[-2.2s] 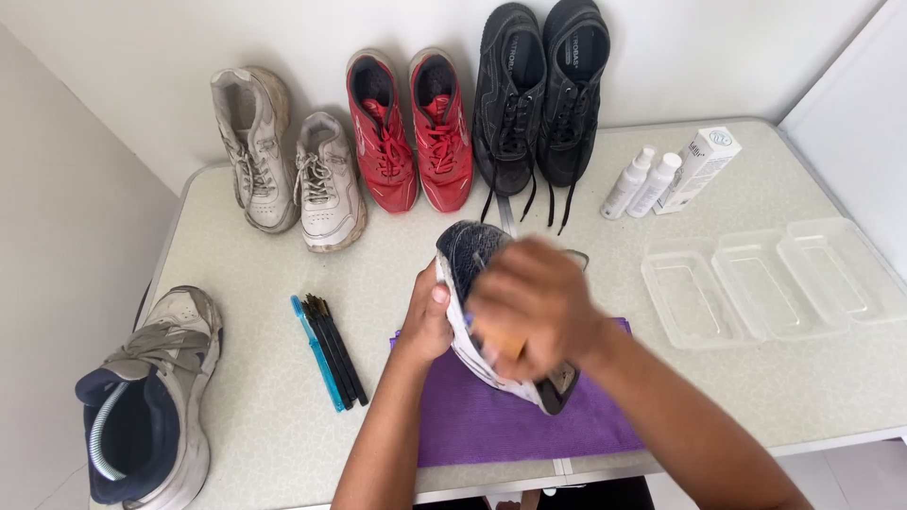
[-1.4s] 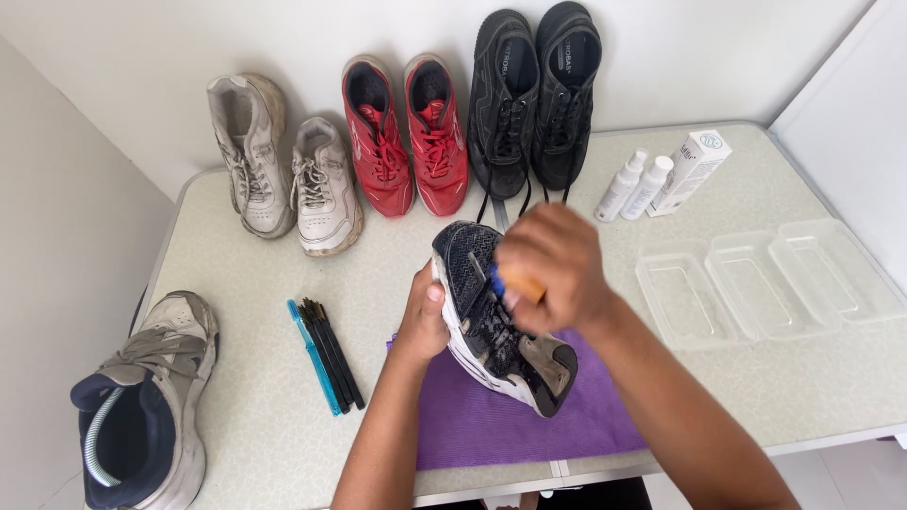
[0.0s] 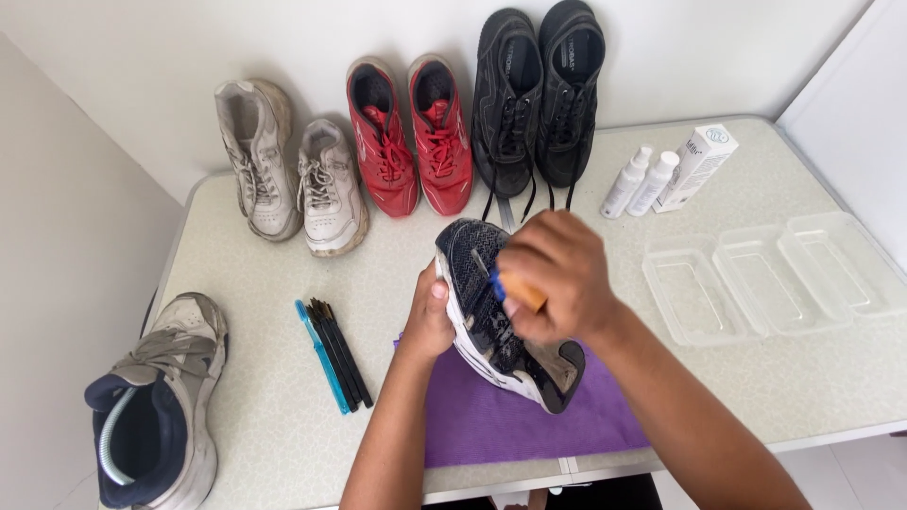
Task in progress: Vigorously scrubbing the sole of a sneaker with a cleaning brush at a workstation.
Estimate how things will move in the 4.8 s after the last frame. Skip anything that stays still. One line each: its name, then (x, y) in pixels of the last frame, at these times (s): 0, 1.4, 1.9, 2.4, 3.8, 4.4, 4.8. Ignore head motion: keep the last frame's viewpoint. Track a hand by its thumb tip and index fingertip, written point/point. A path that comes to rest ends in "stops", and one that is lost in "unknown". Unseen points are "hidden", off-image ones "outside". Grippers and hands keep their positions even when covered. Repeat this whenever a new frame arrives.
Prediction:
white sneaker with dark navy sole: (500, 317) (489, 287) (491, 286) (505, 317) (495, 318) (506, 316) (491, 294)
wooden scrub brush with blue bristles: (520, 289) (502, 367) (502, 365) (530, 276) (504, 297) (527, 264) (498, 326)
right hand: (509, 304)/(500, 275) (474, 407)/(473, 353) (469, 402)/(459, 368) (519, 293)/(510, 267) (485, 328)/(477, 276) (518, 279)/(509, 244) (478, 384)/(455, 343)

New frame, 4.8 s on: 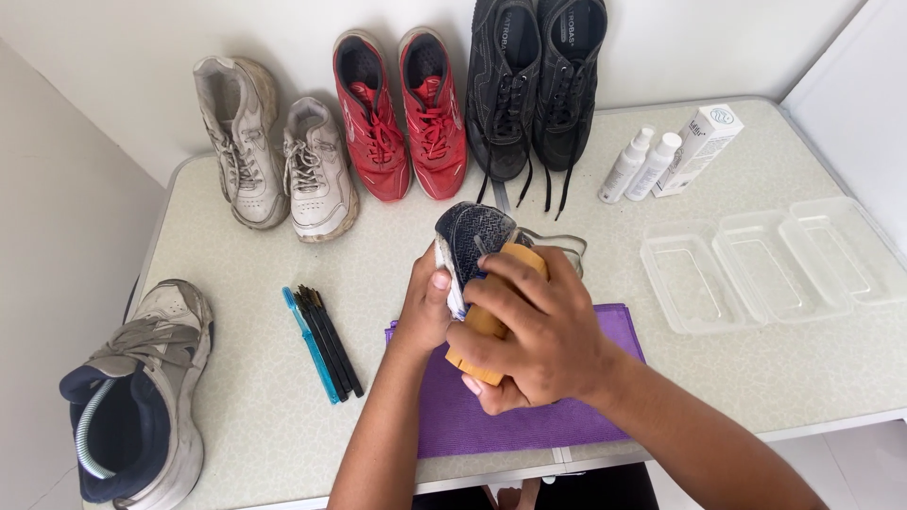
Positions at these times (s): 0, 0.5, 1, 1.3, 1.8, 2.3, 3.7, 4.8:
white sneaker with dark navy sole: (486, 283) (503, 304) (493, 304) (502, 303) (504, 304) (499, 306) (514, 316) (505, 312)
wooden scrub brush with blue bristles: (493, 317) (533, 231) (501, 293) (521, 248) (525, 245) (510, 285) (504, 218) (513, 284)
left hand: (444, 266)/(482, 235) (436, 261)/(478, 226) (441, 264)/(482, 231) (435, 260)/(475, 225) (440, 263)/(479, 232) (438, 267)/(477, 233) (456, 290)/(495, 261) (447, 271)/(486, 246)
right hand: (472, 378)/(447, 335) (527, 247)/(516, 213) (487, 342)/(465, 298) (511, 268)/(502, 227) (522, 265)/(508, 223) (501, 310)/(488, 273) (499, 233)/(477, 197) (511, 316)/(493, 272)

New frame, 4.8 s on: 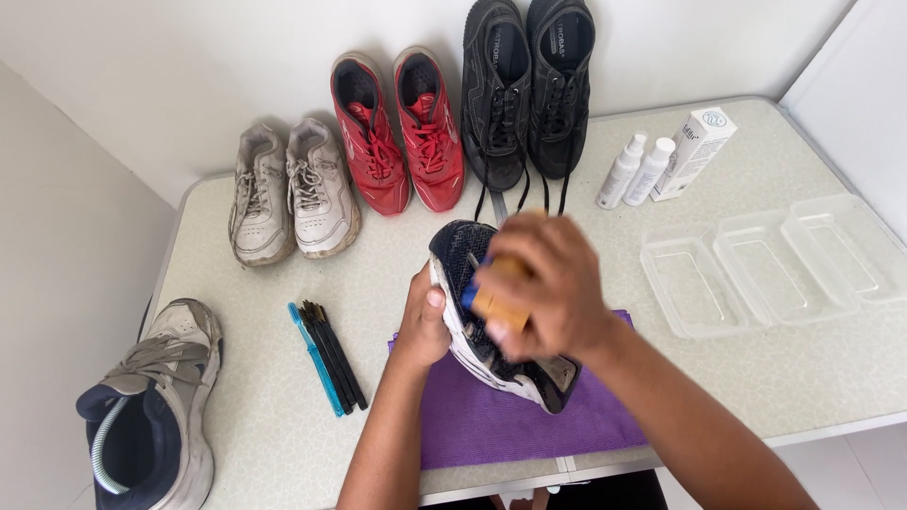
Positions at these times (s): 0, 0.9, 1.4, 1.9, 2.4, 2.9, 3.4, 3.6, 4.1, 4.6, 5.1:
white sneaker with dark navy sole: (496, 320) (500, 320) (494, 320) (493, 318) (499, 283) (488, 287) (487, 286) (492, 279) (482, 281) stops
wooden scrub brush with blue bristles: (500, 293) (534, 253) (510, 297) (498, 311) (525, 231) (516, 231) (490, 270) (517, 219) (488, 253) (475, 274) (477, 275)
left hand: (436, 282)/(477, 256) (438, 287)/(480, 252) (435, 287)/(477, 254) (436, 285)/(477, 249) (435, 233)/(476, 211) (438, 241)/(474, 215) (439, 237)/(475, 216) (463, 242)/(479, 184) (454, 238)/(454, 175) (441, 216)/(451, 170) (454, 221)/(473, 180)
right hand: (498, 325)/(481, 282) (532, 265)/(521, 233) (503, 327)/(489, 282) (483, 353)/(472, 305) (515, 251)/(505, 205) (509, 247)/(499, 211) (479, 301)/(463, 255) (505, 235)/(500, 196) (473, 282)/(465, 241) (460, 306)/(448, 264) (456, 314)/(449, 276)

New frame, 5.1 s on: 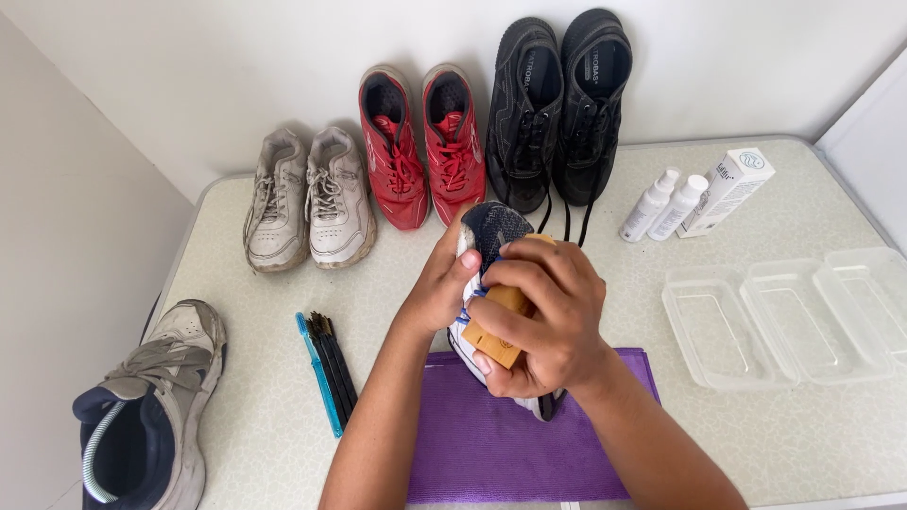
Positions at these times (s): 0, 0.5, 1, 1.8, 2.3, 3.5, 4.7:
wooden scrub brush with blue bristles: (500, 315) (499, 311) (482, 313) (509, 286) (513, 323) (732, 312) (708, 310)
left hand: (478, 250)/(499, 208) (467, 252)/(483, 202) (433, 240)/(455, 200) (444, 245)/(466, 198) (449, 249)/(476, 204) (448, 256)/(478, 215) (439, 259)/(474, 218)
right hand: (475, 355)/(470, 311) (490, 354)/(473, 298) (473, 343)/(464, 299) (505, 301)/(498, 268) (503, 356)/(497, 314) (731, 319)/(748, 312) (706, 330)/(726, 306)

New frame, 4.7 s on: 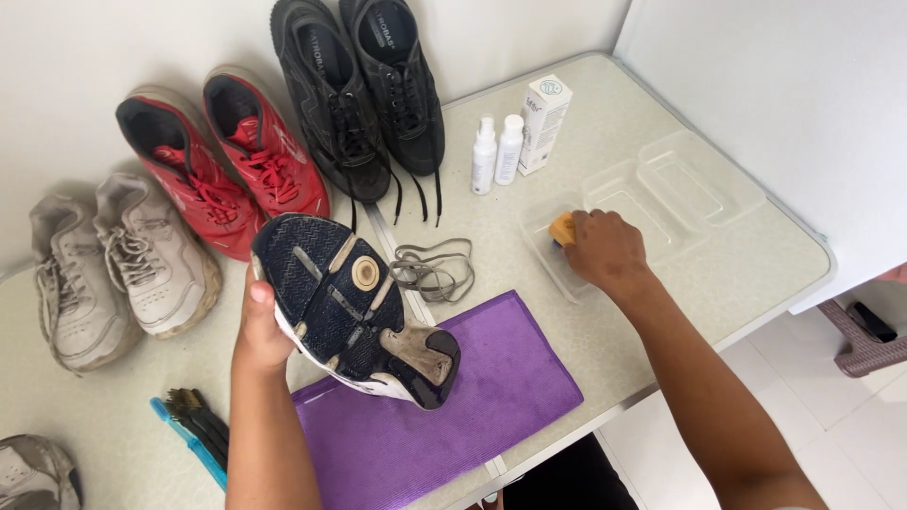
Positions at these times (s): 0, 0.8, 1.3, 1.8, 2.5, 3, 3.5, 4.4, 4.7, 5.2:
white sneaker with dark navy sole: (354, 312) (354, 311) (355, 311) (357, 311) (354, 321) (345, 325) (344, 320) (343, 326) stops
wooden scrub brush with blue bristles: (565, 231) (566, 244) (604, 211) (612, 209) (391, 326) (373, 333) (376, 360) (440, 370) (386, 333) (413, 353)
left hand: (271, 284)/(303, 225) (272, 281)/(307, 228) (274, 285)/(303, 224) (278, 281)/(303, 221) (289, 281)/(303, 218) (269, 287)/(283, 230) (274, 283)/(298, 226) (260, 293)/(302, 244) (249, 302)/(286, 254) (250, 301)/(281, 254)
right hand: (569, 249)/(579, 221) (565, 248)/(571, 220) (604, 214)/(610, 174) (628, 200)/(615, 176) (382, 356)/(377, 303) (366, 359)/(353, 317) (370, 396)/(353, 348) (429, 395)/(432, 356) (368, 364)/(393, 301) (397, 379)/(415, 327)

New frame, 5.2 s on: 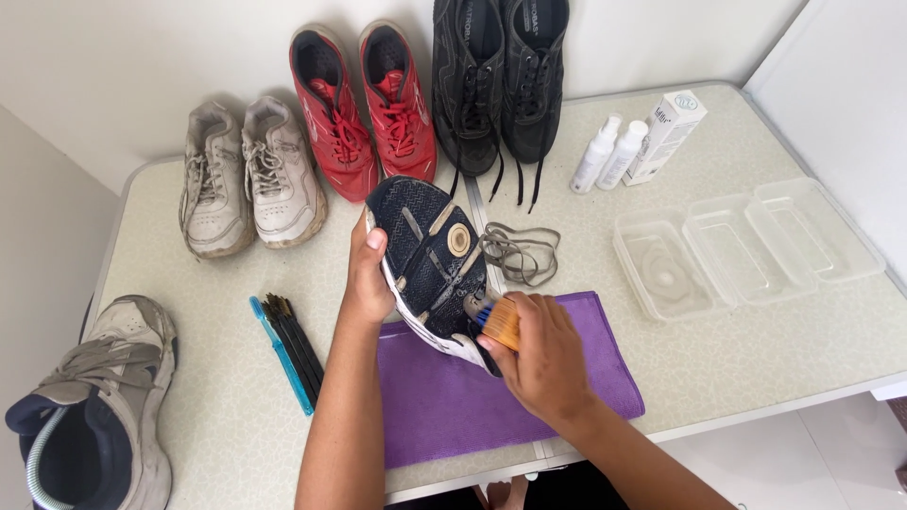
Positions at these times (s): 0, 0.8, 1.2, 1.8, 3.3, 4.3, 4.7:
white sneaker with dark navy sole: (439, 278) (436, 275) (438, 278) (440, 276) (425, 291) (464, 325) (460, 327)
wooden scrub brush with blue bristles: (499, 322) (499, 322) (476, 297) (481, 301) (476, 261) (442, 306) (442, 296)
left hand: (379, 232)/(404, 200) (377, 229)/(398, 192) (382, 231)/(405, 194) (383, 230)/(406, 189) (324, 235)/(364, 210) (343, 275)/(387, 242) (344, 290)/(387, 257)
right hand: (479, 341)/(506, 298) (490, 340)/(488, 308) (470, 311)/(464, 278) (474, 317)/(467, 285) (468, 283)/(464, 232) (429, 340)/(412, 290) (431, 324)/(416, 280)

